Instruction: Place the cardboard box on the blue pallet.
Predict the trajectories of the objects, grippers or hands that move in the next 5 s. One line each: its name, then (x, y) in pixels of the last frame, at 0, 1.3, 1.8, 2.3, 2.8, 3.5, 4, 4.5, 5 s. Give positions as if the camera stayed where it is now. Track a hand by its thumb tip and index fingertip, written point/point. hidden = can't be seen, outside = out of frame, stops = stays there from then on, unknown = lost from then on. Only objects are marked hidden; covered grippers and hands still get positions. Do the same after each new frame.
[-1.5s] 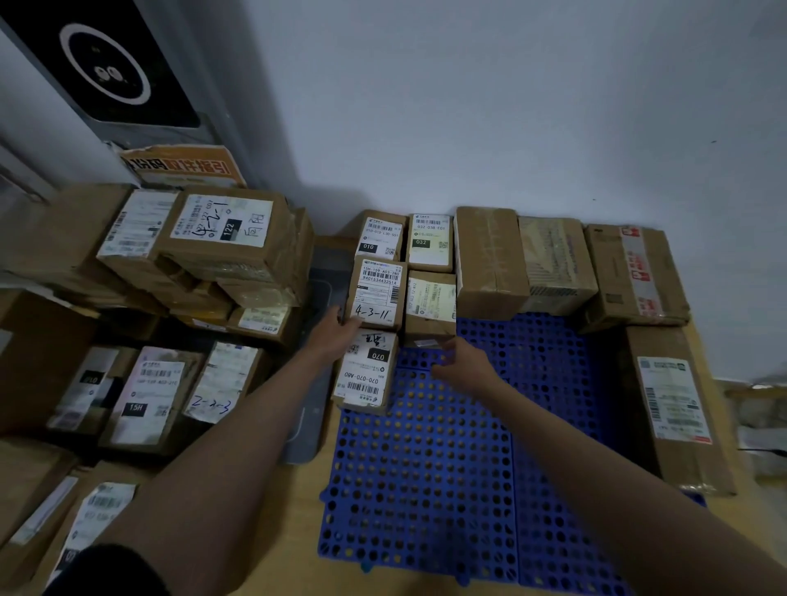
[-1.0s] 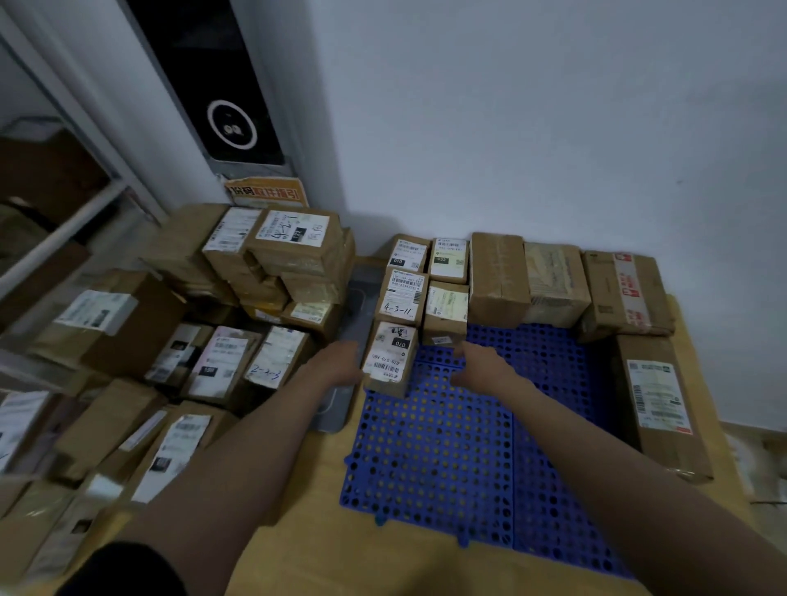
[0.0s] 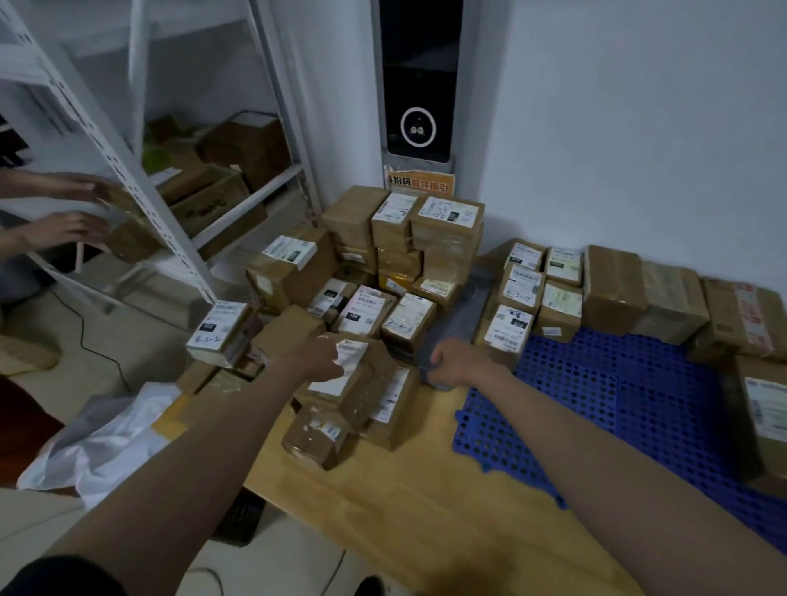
cardboard box with white 032 label: (346, 375) (400, 358) (495, 392) (606, 423) (694, 415) (709, 373) (690, 371) (672, 355) (674, 349)
left hand: (342, 367)/(338, 356) (374, 398)/(377, 353) (469, 443)/(475, 390) (595, 464)/(590, 422) (722, 448)/(701, 416) (726, 400)/(692, 366) (702, 398)/(676, 366) (678, 385)/(653, 351) (668, 382)/(641, 338)
right hand: (434, 376)/(443, 376) (381, 409)/(397, 373) (477, 433)/(487, 411) (601, 468)/(621, 440) (712, 459)/(739, 440) (733, 406)/(751, 391) (709, 407)/(732, 390) (686, 389)/(708, 370) (683, 380)/(714, 368)

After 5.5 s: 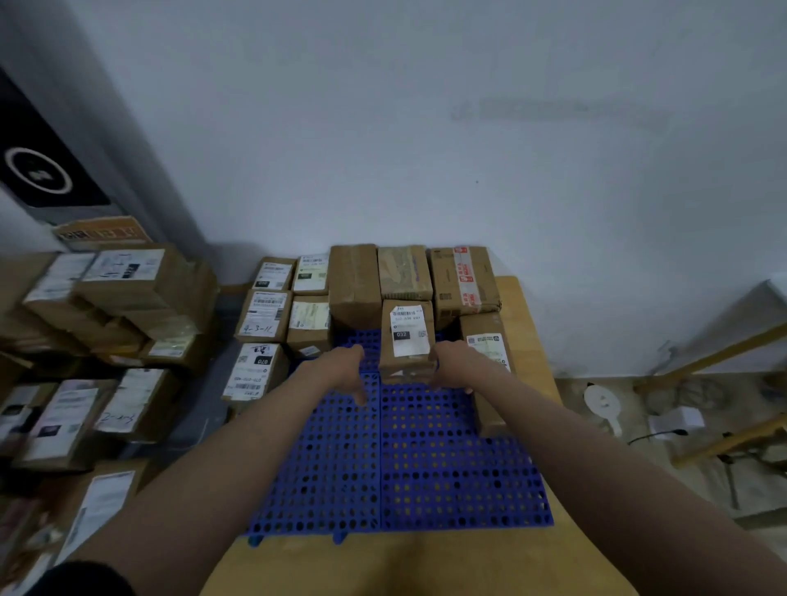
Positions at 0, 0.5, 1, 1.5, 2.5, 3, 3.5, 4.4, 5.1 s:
left hand: (365, 402)/(360, 355) (276, 465)/(262, 442) (110, 540)/(82, 539) outside outside outside outside outside outside
right hand: (430, 387)/(436, 364) (367, 417)/(375, 397) (207, 482)/(216, 471) (56, 546)/(74, 539) outside outside outside outside outside

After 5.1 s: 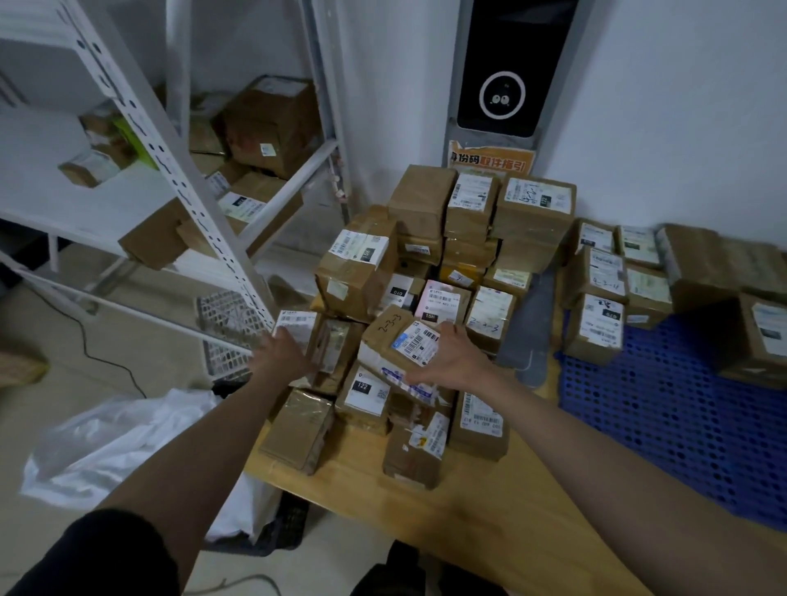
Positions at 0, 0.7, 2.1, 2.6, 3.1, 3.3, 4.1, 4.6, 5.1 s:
cardboard box marked 2-3-3 with printed tape: (405, 354) (434, 365) (767, 486) (741, 442) (724, 433) (722, 436) (666, 460) (617, 430) (613, 429)
small cardboard box marked 4-3-2: (298, 337) (306, 337) (603, 389) (600, 381) (594, 371) stops
left hand: (317, 371)/(282, 333) (318, 372)/(292, 323) (652, 447)/(593, 372) (644, 422)/(594, 359) (638, 411)/(586, 356) (636, 408)/(585, 355) (586, 394)/(585, 366) (581, 394)/(586, 375) (574, 390)/(585, 369)
right hand: (403, 378)/(435, 326) (433, 390)/(474, 333) (724, 484)/outside (711, 454)/(768, 445) (700, 447)/(757, 440) (696, 451)/(752, 445) (668, 501)/(674, 437) (625, 470)/(626, 409) (623, 468)/(625, 406)

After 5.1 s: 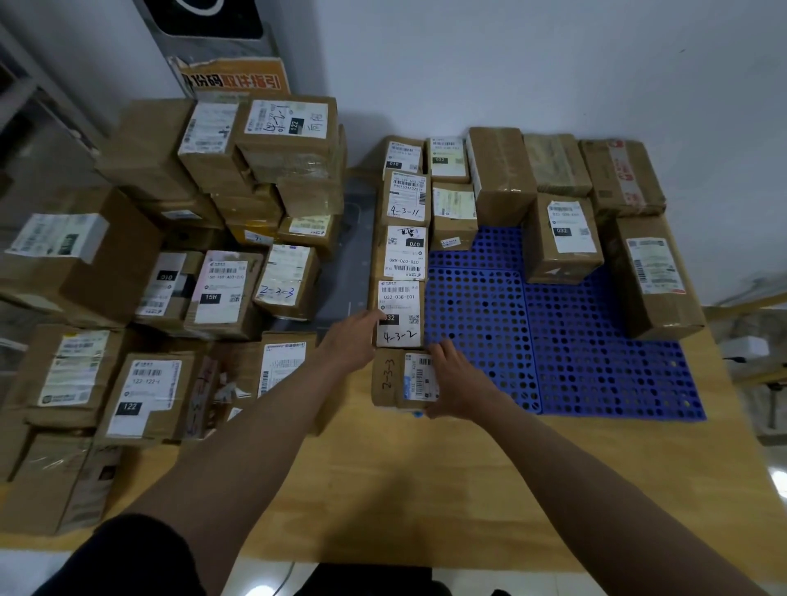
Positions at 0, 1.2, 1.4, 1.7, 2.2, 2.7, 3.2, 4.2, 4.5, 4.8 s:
cardboard box marked 2-3-3 with printed tape: (406, 379) (402, 382) (408, 385) (412, 389) (406, 385) (418, 384) (418, 388) (412, 379) stops
left hand: (373, 345)/(385, 317) (374, 359)/(382, 310) (370, 366)/(368, 320) (370, 387)/(368, 358) (382, 395)/(382, 350) (397, 390)/(385, 323) (396, 382)/(389, 327) (398, 376)/(391, 339) (383, 374)/(366, 342) (338, 426)/(330, 391)
right hand: (425, 413)/(427, 346) (422, 421)/(428, 345) (427, 419)/(442, 339) (449, 413)/(464, 343) (438, 417)/(435, 349) (450, 414)/(443, 349) (438, 375)/(442, 352) (432, 406)/(438, 354) (431, 392)/(449, 338) (437, 400)/(435, 349)

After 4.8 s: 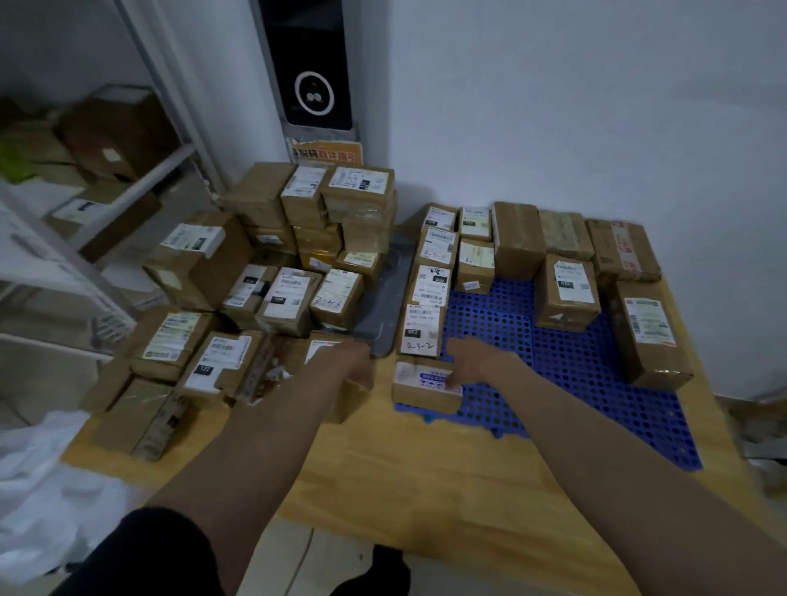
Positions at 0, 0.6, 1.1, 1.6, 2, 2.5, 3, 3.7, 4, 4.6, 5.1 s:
cardboard box with white 122 label: (210, 366) (210, 366) (210, 366) (210, 366) (222, 363) (225, 358) (221, 349) (249, 302) (310, 302) (459, 313) (518, 302)
thin cardboard box with narrow label: (241, 361) (241, 361) (241, 361) (245, 352) (263, 337) (290, 349) (290, 343) (327, 310) (395, 326) (562, 379) (597, 355)
left hand: (364, 390)/(362, 368) (213, 431)/(205, 404) (161, 407)/(157, 398) (166, 393)/(166, 381) (213, 378)/(193, 353) (247, 386)/(204, 355) (241, 372)/(203, 345) (268, 326)/(231, 274) (327, 330)/(292, 268) (490, 346)/(444, 279) (550, 324)/(504, 271)
right hand: (444, 385)/(448, 350) (310, 403)/(320, 382) (210, 376)/(251, 350) (213, 367)/(267, 351) (235, 352)/(275, 346) (270, 361)/(308, 355) (270, 359)/(308, 348) (308, 333)/(351, 317) (379, 343)/(434, 322) (545, 398)/(601, 379) (585, 365)/(625, 362)

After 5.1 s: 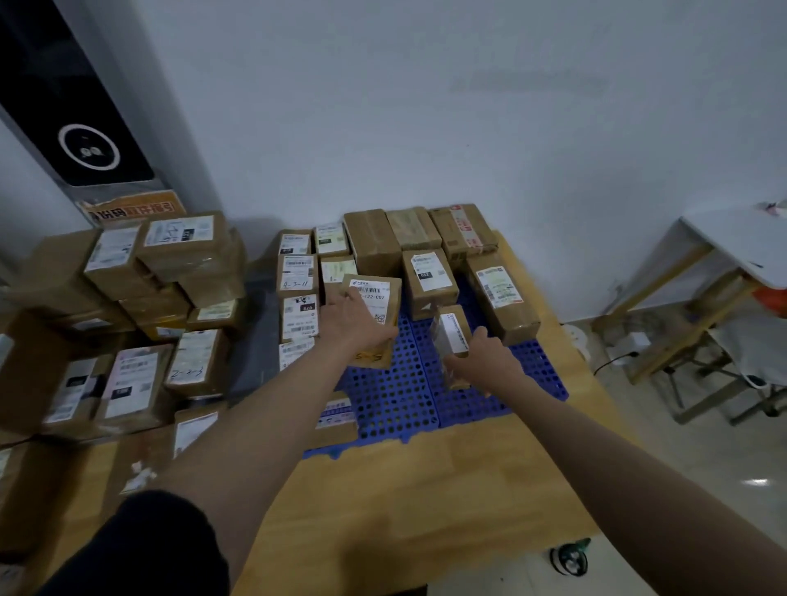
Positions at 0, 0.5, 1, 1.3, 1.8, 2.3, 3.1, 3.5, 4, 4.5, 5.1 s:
cardboard box with white 122 label: (370, 315) (359, 311) (351, 314) (347, 312) stops
thin cardboard box with narrow label: (451, 340) (419, 320) (419, 318) (421, 319) (420, 323) (419, 341) (348, 356) (341, 362) (345, 366) (348, 359) (351, 354)
left hand: (402, 328)/(348, 288) (391, 319)/(338, 297) (382, 320)/(331, 304) (378, 319)/(329, 303) (379, 319)/(329, 302) (367, 312)/(326, 297) (331, 391)/(300, 351) (325, 411)/(301, 361) (329, 403)/(308, 361) (337, 427)/(336, 383) (336, 436)/(338, 384)
right hand: (443, 355)/(476, 337) (413, 334)/(440, 317) (416, 331)/(437, 317) (418, 331)/(439, 318) (417, 335)/(438, 320) (420, 353)/(435, 340) (350, 374)/(363, 352) (340, 382)/(357, 356) (358, 382)/(363, 357) (371, 362)/(372, 338) (369, 359)/(381, 336)

